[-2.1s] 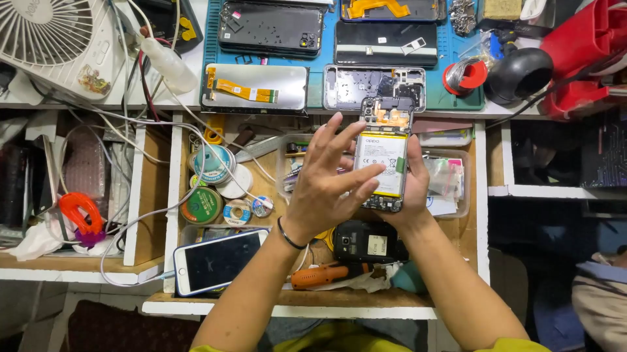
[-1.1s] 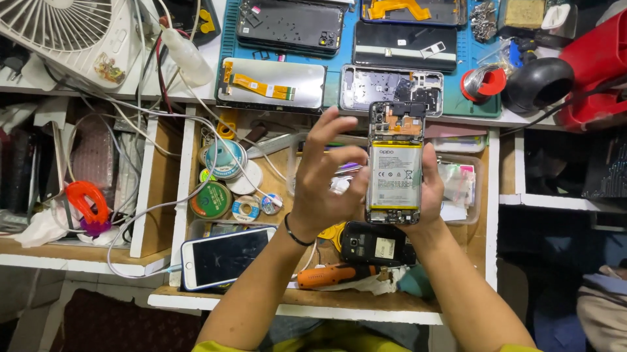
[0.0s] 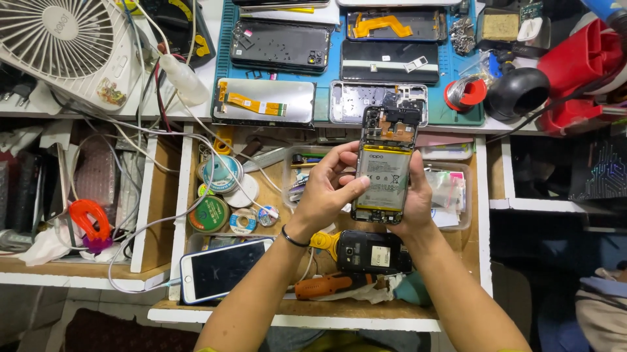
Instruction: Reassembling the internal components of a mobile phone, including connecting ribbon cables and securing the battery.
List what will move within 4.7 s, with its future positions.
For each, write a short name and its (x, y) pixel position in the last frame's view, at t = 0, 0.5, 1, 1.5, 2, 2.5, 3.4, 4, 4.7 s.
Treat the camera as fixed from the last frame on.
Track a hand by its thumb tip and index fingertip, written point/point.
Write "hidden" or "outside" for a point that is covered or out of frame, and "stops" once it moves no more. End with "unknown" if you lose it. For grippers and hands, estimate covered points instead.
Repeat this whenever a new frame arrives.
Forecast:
opened phone chassis with battery: (385, 164) (373, 171) (381, 166) (382, 167) (381, 168) (364, 176) (356, 180) (368, 173) (368, 173)
left hand: (368, 183)/(362, 145) (364, 177)/(359, 158) (369, 186)/(363, 143) (365, 188)/(359, 142) (366, 189)/(355, 140) (354, 165)/(365, 152) (351, 167)/(353, 164) (356, 164)/(361, 153) (358, 166)/(362, 156)
right hand: (418, 156)/(381, 140) (404, 163)/(367, 150) (410, 153)/(371, 142) (414, 153)/(368, 142) (415, 160)/(368, 143) (386, 172)/(354, 160) (378, 173)/(343, 158) (389, 176)/(355, 156) (387, 173)/(349, 154)

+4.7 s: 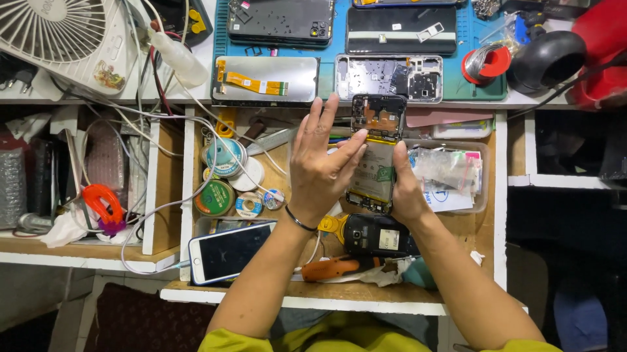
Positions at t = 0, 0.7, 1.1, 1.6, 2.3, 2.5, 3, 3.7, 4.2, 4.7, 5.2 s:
opened phone chassis with battery: (374, 154) (383, 161) (388, 162) (394, 155) (420, 141) (434, 138) (442, 137) (439, 137) (439, 138) (441, 137) (448, 134)
left hand: (364, 146)/(368, 135) (375, 153)/(379, 145) (378, 155)/(383, 150) (314, 130)/(323, 111) (333, 138)/(334, 142) (275, 135)/(304, 108) (318, 178)/(322, 180) (355, 158)/(352, 155) (331, 147)/(339, 132) (330, 162)/(334, 156) (304, 162)/(312, 165)
right hand: (395, 154)/(355, 134) (380, 155)/(364, 142) (387, 149)/(376, 144) (393, 146)/(380, 139) (423, 127)/(407, 124) (440, 123)/(421, 115) (453, 119)/(432, 110) (445, 121)/(424, 113) (448, 122)/(426, 113) (450, 120)/(428, 109) (459, 121)/(437, 111)

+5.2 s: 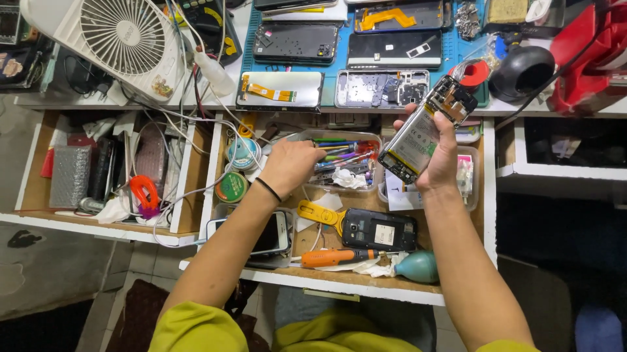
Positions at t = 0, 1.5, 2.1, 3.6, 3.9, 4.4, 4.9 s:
opened phone chassis with battery: (427, 129) (378, 175) (381, 188) (429, 155) (429, 155) (416, 155) (396, 171)
purple and green toothbrush: hidden (353, 201) (362, 204) (402, 162) (403, 160) (395, 157) (377, 174)
crumpled white tissue with red scrap: (348, 178) (348, 178) (348, 178) (361, 149) (365, 136) (208, 170) (231, 289)
left hand: (310, 159)/(317, 163) (336, 188)/(344, 173) (352, 153)/(355, 148) (356, 153)/(355, 149) (359, 142)/(363, 136) (203, 179)/(196, 165) (226, 297)/(224, 292)
right hand: (435, 117)/(418, 109) (375, 164)/(369, 162) (378, 179)/(359, 166) (437, 139)/(416, 128) (437, 138)/(416, 127) (422, 142)/(406, 134) (404, 157)/(393, 157)

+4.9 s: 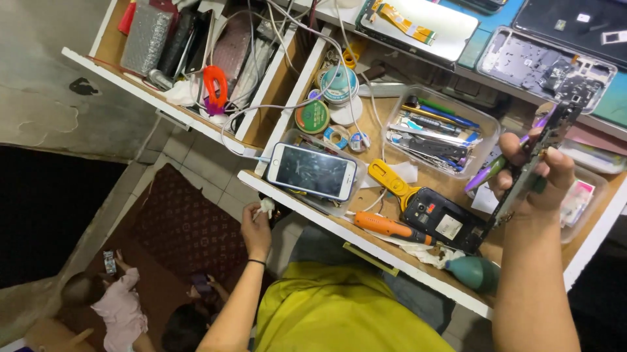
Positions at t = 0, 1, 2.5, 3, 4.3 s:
opened phone chassis with battery: (529, 166) (521, 184) (468, 184) (463, 182) (457, 182)
purple and green toothbrush: (502, 160) (493, 169) (454, 160) (450, 155) (441, 156)
translucent white squeeze bottle: outside outside outside outside (389, 96)
left hand: (262, 212)/(261, 206) (213, 173)/(212, 161) (362, 31)/outside outside (380, 113)/(387, 86)
right hand: (548, 154)/(537, 149) (538, 163)/(523, 169) (467, 169)/(451, 161) (465, 171)/(432, 162) (457, 169)/(438, 166)

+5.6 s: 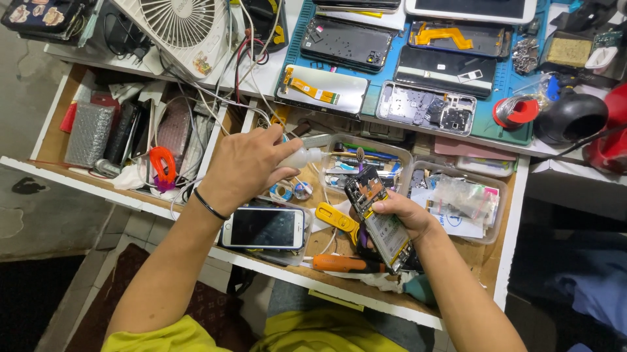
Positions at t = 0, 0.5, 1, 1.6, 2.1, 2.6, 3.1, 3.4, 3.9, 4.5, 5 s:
opened phone chassis with battery: (379, 219) (384, 208) (386, 209) (374, 212) (377, 217) (380, 213) (382, 215) (382, 213) (378, 193) (385, 185) (383, 187)
purple and green toothbrush: (361, 199) (368, 192) (370, 193) (359, 194) (340, 187) (198, 135) (204, 138) (189, 122) (194, 112) (348, 178) (354, 173)
translucent white squeeze bottle: (297, 157) (256, 93) (258, 60) stops
left hand: (294, 172)/(293, 150) (270, 101)/(253, 86) (272, 73)/(255, 45) (354, 206)/(353, 186) (346, 212)/(342, 174) (195, 148)/(201, 148) (201, 147)/(203, 139) (189, 133)/(188, 121) (190, 129)/(190, 118) (326, 188)/(338, 175) (332, 179)/(348, 168)
right hand: (375, 207)/(360, 206) (381, 196)/(366, 194) (381, 199)/(362, 189) (373, 201)/(363, 199) (371, 204)/(363, 201) (370, 201)/(349, 191) (372, 199)/(352, 192) (372, 199)/(353, 190) (378, 182)/(377, 183) (378, 168)/(379, 171) (375, 175)/(374, 174)

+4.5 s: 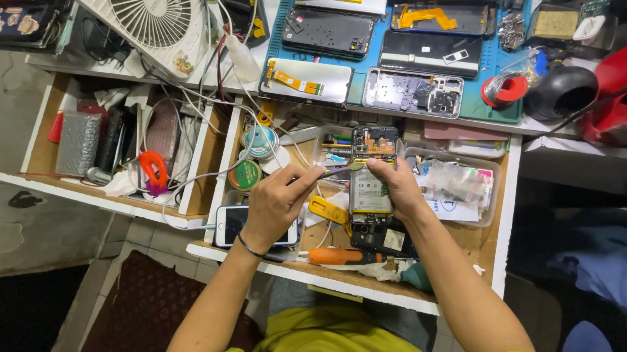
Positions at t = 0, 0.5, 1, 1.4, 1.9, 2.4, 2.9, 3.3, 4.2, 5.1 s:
purple and green toothbrush: (335, 171) (341, 165) (337, 166) (339, 167) (332, 165) (340, 166) (337, 168) (338, 166) (303, 165) (311, 186)
left hand: (313, 183)/(325, 169) (319, 174)/(335, 161) (314, 174)/(327, 162) (315, 174)/(331, 162) (308, 174)/(323, 161) (316, 174)/(332, 162) (314, 175)/(331, 163) (314, 173)/(330, 162) (280, 179)/(292, 165) (299, 200)/(305, 185)
right hand: (365, 159)/(367, 162) (362, 167)/(362, 166) (362, 166)/(364, 166) (357, 167)/(360, 167) (362, 166)/(364, 166) (362, 167)/(365, 167) (364, 168)/(365, 168) (365, 166)/(366, 166) (373, 163)/(373, 164) (385, 150)/(372, 160)

